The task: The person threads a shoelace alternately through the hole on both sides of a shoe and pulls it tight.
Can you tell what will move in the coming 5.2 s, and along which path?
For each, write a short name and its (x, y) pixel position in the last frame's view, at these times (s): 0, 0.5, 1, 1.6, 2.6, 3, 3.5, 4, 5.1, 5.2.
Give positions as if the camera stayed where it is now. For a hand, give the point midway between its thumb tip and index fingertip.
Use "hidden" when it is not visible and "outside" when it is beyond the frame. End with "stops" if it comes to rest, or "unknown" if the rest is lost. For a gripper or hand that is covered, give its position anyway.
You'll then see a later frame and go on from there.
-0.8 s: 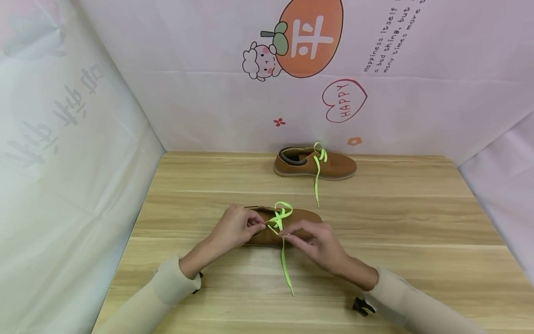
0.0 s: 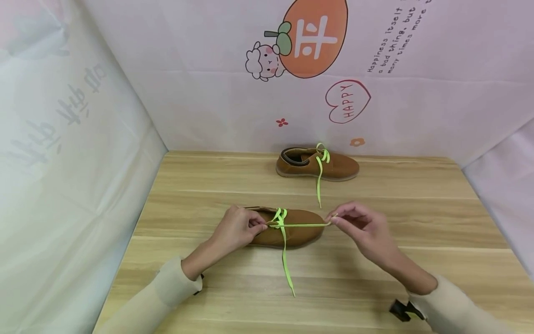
left hand: (272, 228) (272, 227) (272, 227) (272, 226) (272, 227) (272, 225) (266, 211) (271, 211) stops
right hand: (338, 222) (354, 219) (326, 253) (292, 282) (281, 291) (289, 284) (291, 277) (291, 276) (286, 243) (285, 239)

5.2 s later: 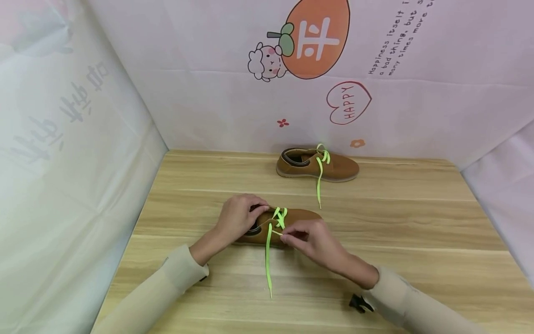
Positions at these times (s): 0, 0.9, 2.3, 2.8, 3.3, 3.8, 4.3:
right hand: (286, 239) (285, 221) (279, 213) (277, 205) stops

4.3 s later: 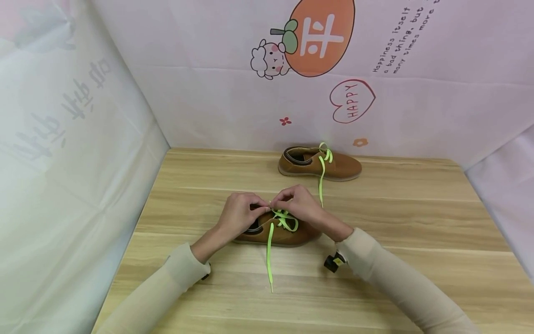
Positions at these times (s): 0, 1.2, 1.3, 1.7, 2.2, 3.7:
right hand: (277, 206) (283, 186) (285, 184) (301, 169) (316, 157) (312, 179)

